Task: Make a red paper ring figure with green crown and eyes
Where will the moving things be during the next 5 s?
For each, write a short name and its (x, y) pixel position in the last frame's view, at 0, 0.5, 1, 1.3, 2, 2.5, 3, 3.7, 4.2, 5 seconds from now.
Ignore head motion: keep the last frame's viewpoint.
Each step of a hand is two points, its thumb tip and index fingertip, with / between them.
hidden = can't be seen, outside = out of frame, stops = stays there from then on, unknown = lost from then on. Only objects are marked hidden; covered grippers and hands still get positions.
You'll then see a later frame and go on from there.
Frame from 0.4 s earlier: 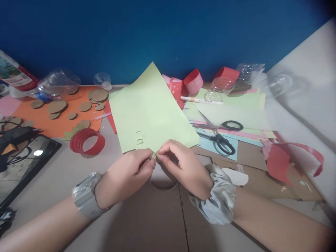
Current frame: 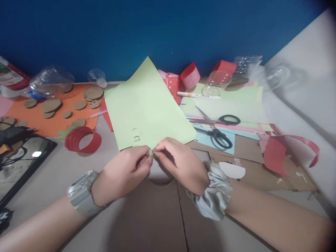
small green paper eye: (151, 152) (152, 151) (151, 151) (151, 154) (153, 161) (152, 163) (153, 164) (152, 161) stops
left hand: (149, 156)/(141, 165) (150, 157)/(142, 165) (151, 155)/(142, 165) (150, 157)/(141, 168) (148, 166)/(145, 175) (147, 168)/(145, 175) (146, 171)/(138, 172) (146, 165)/(143, 174) (149, 160)/(145, 169) (149, 163)/(140, 170)
right hand: (156, 151)/(155, 155) (156, 152)/(155, 157) (156, 151)/(154, 155) (152, 153)/(157, 157) (157, 155)/(163, 165) (158, 166)/(162, 168) (160, 164)/(165, 169) (156, 161)/(162, 170) (155, 156)/(160, 163) (153, 160)/(157, 167)

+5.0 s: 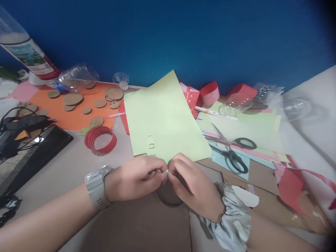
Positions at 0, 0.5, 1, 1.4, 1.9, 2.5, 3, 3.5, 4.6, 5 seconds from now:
red paper ring with green crown: (101, 140) (101, 140) (101, 140) (101, 140) (101, 140) (101, 140) (101, 140) (101, 140) (176, 154) (171, 140)
small green paper eye: (167, 172) (167, 172) (167, 172) (167, 172) (166, 170) (163, 185) (171, 170) (175, 169) (216, 137) (198, 152)
left hand: (164, 175)/(155, 180) (164, 176)/(155, 180) (163, 176)/(156, 180) (164, 176)/(156, 181) (168, 172)/(158, 180) (161, 190)/(153, 194) (170, 183)/(163, 190) unknown
right hand: (169, 173)/(173, 181) (169, 172)/(173, 181) (171, 170)/(174, 182) (170, 171)/(174, 182) (183, 154)/(179, 153) (174, 187)/(165, 193) (179, 171)/(175, 175) (180, 166)/(178, 172) (220, 136)/(219, 142) (202, 148)/(204, 155)

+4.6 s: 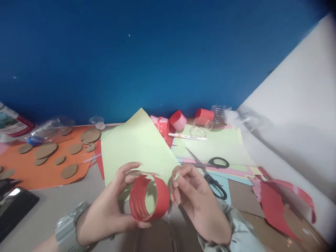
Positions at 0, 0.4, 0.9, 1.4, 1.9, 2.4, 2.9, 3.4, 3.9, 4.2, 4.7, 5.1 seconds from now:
red paper ring with green crown: (149, 198) (141, 184) (140, 182) (150, 202) (144, 190) (138, 183) (136, 180) (139, 180) (138, 177) (137, 174) stops
small green paper eye: (176, 177) (164, 197) (159, 205) (169, 181) (154, 219) (148, 194) (143, 187) (149, 184) (147, 181) (147, 179) stops
left hand: (148, 225)/(138, 165) (141, 204)/(142, 166) (146, 205)/(137, 167) (145, 230)/(143, 187) (146, 220)/(152, 178) (133, 174)/(149, 182) (133, 172)/(143, 182) (137, 175)/(146, 178) (148, 188)/(140, 164) (147, 185)/(145, 161) (146, 183)/(144, 161) (146, 182)/(142, 160)
right hand: (177, 177)/(181, 181) (166, 191)/(170, 199) (166, 203)/(160, 208) (170, 178)/(173, 186) (159, 209)/(160, 216) (148, 190)/(151, 201) (147, 183)/(148, 190) (155, 180)/(155, 188) (154, 178)/(152, 184) (154, 178)/(152, 185) (152, 179)/(149, 186) (152, 180)/(149, 182)

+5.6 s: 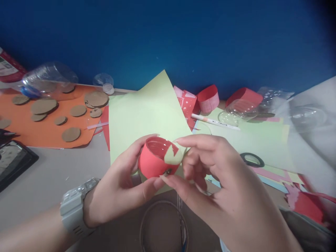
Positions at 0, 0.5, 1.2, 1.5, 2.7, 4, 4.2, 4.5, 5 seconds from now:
red paper ring with green crown: (159, 158) (158, 152) (154, 156) (154, 154) (147, 135) (146, 133) stops
small green paper eye: (168, 172) (156, 154) (151, 159) (148, 160) (145, 143) hidden hidden hidden hidden
small green paper eye: (116, 209) (116, 209) (116, 209) (116, 209) (116, 209) (127, 236) (235, 203) outside (151, 245)
left hand: (166, 178)/(166, 141) (156, 156)/(163, 135) (145, 144)/(162, 143) (131, 141)/(154, 129) (147, 136)/(148, 121) (101, 132)/(110, 121) (154, 198)/(152, 233) (154, 240)/outside (155, 223)/(132, 243)
right hand: (169, 170)/(174, 149) (171, 151)/(176, 131) (159, 173)/(170, 144) (163, 169)/(172, 140) (116, 217)/(111, 206) (141, 220)/(139, 240) (221, 206)/(224, 224) outside (162, 248)/outside

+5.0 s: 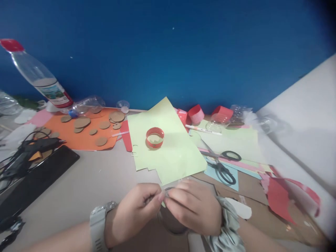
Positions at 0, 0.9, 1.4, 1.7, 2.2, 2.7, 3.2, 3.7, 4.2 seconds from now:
thin roll of white double-sided tape: (175, 211) (185, 226) (193, 222) (191, 216) (179, 214) (166, 192) (157, 207) (157, 208) (157, 193)
left hand: (165, 191)/(150, 206) (160, 179)/(157, 190) (170, 176)/(168, 175) (169, 169)/(166, 166) (168, 232)/(177, 199) (181, 228)/(185, 218) (172, 237)/(182, 225) (172, 231)/(171, 190) (175, 234)/(175, 191)
right hand: (170, 204)/(160, 206) (176, 197)/(177, 199) (192, 196)/(193, 202) (194, 187)/(196, 194) (176, 182)/(177, 187) (170, 176)/(178, 186) (157, 233)/(160, 205) (156, 225)/(153, 202) (172, 197)/(160, 184)

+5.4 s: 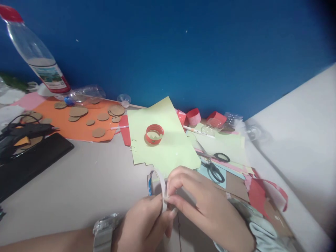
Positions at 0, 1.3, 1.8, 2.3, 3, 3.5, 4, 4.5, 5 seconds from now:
thin roll of white double-sided tape: (157, 191) (149, 186) (151, 184) (152, 183) (152, 189) (156, 191) stops
black-handled scissors: (209, 161) hidden hidden (191, 173) (181, 192) (177, 201) (176, 203) (178, 206) (180, 207)
left hand: (170, 207)/(163, 228) (158, 191)/(167, 202) (164, 189)/(168, 206) (162, 191)/(168, 212) (164, 203)/(169, 205) (164, 214)/(165, 220) (168, 207)/(169, 216) (169, 208)/(166, 220) (168, 207)/(167, 218)

